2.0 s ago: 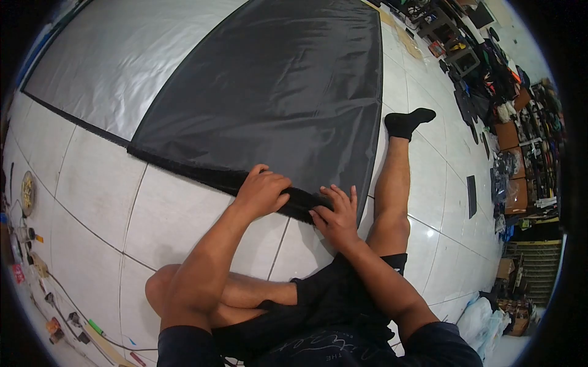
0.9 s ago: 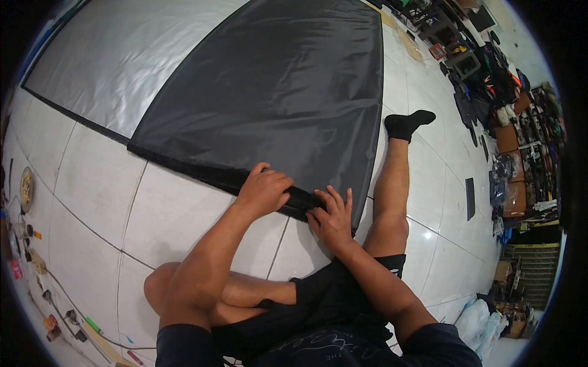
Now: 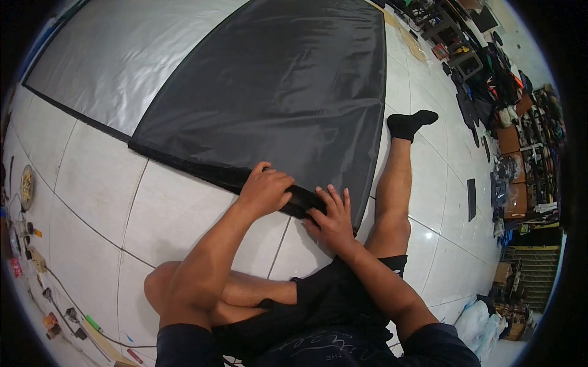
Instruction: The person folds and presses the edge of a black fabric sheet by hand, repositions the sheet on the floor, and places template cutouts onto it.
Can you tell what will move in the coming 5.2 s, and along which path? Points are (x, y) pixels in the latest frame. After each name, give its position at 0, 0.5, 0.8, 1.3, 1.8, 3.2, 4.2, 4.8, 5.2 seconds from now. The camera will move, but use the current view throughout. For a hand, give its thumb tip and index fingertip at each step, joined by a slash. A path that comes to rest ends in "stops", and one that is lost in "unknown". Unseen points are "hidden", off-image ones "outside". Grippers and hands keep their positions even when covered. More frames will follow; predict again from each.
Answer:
right hand: (311, 218)/(313, 211) (315, 213)/(317, 209) (314, 208)/(319, 205) (315, 209)/(319, 204) (315, 207)/(319, 204) (320, 206)/(322, 201) (316, 213)/(317, 209) stops

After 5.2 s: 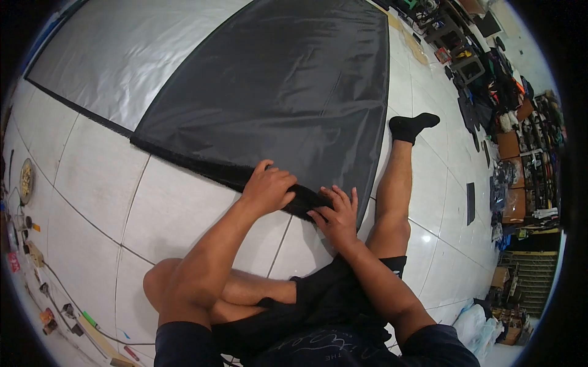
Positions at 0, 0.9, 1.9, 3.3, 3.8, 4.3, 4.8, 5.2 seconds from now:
right hand: (316, 215)/(316, 209) (313, 218)/(315, 212) (319, 202)/(323, 198) (313, 208)/(314, 202) (315, 209)/(318, 205) (319, 201)/(323, 197) (315, 217)/(318, 213) (319, 212)/(322, 209)

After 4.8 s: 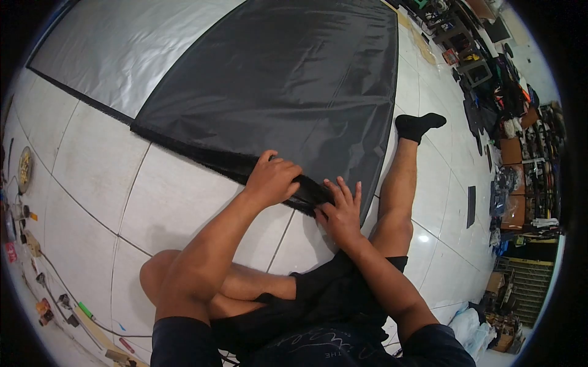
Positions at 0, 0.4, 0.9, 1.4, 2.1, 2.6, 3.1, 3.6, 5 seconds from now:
right hand: (318, 212)/(321, 209) (323, 207)/(326, 204) (326, 201)/(330, 198) (321, 213)/(323, 209) (326, 204)/(329, 199) (319, 214)/(321, 209) (326, 201)/(330, 197) (317, 215)/(319, 210) (323, 211)/(326, 208)

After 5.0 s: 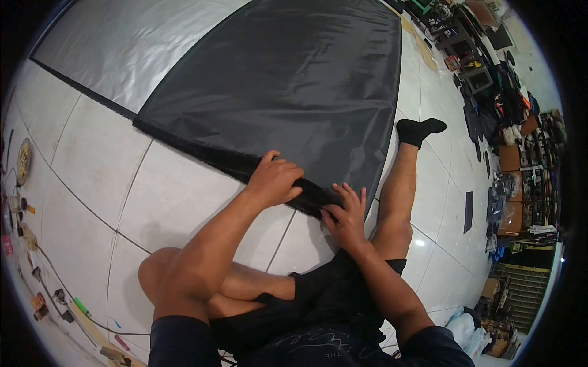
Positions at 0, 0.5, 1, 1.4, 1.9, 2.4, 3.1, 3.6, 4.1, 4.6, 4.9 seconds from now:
stack of black fabric sheets: (296, 90) (296, 91) (296, 90) (296, 90) (295, 89) (296, 89) (296, 89) (295, 88) (297, 88) (318, 79) (330, 80)
left hand: (296, 189)/(297, 179) (298, 190)/(298, 180) (295, 189)/(297, 179) (299, 194)/(298, 180) (297, 189)/(298, 178) (296, 189)/(298, 178) (297, 188)/(298, 177) (297, 190)/(300, 177) (299, 181)/(301, 173) (299, 182)/(301, 176) (297, 176)/(298, 174)
right hand: (324, 213)/(327, 209) (322, 212)/(326, 208) (322, 215)/(325, 211) (328, 205)/(332, 201) (320, 217)/(322, 213) (325, 210)/(329, 206) (321, 208)/(329, 204) (324, 207)/(328, 205) (321, 214)/(324, 209) (330, 197)/(333, 193) (328, 208)/(326, 200)

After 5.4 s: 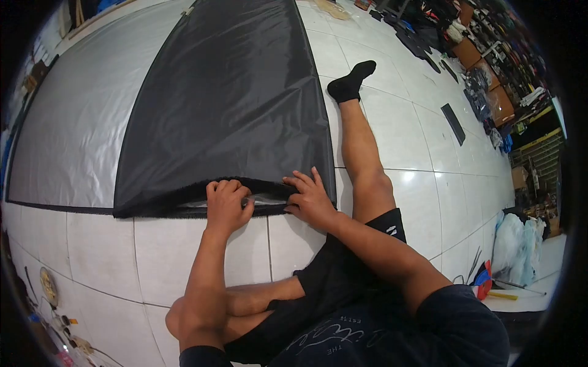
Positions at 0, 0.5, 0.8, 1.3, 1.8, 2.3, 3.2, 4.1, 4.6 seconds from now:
stack of black fabric sheets: (230, 94) (232, 95) (231, 97) (225, 112) (224, 113) (221, 113) (219, 116) stops
right hand: (290, 211)/(293, 206) (287, 210)/(293, 203) (289, 211)/(291, 201) (287, 211)/(286, 207) (285, 209)/(289, 203) (282, 213)/(284, 208) (283, 205)/(285, 197) (284, 199)/(282, 193) (285, 212)/(286, 209)

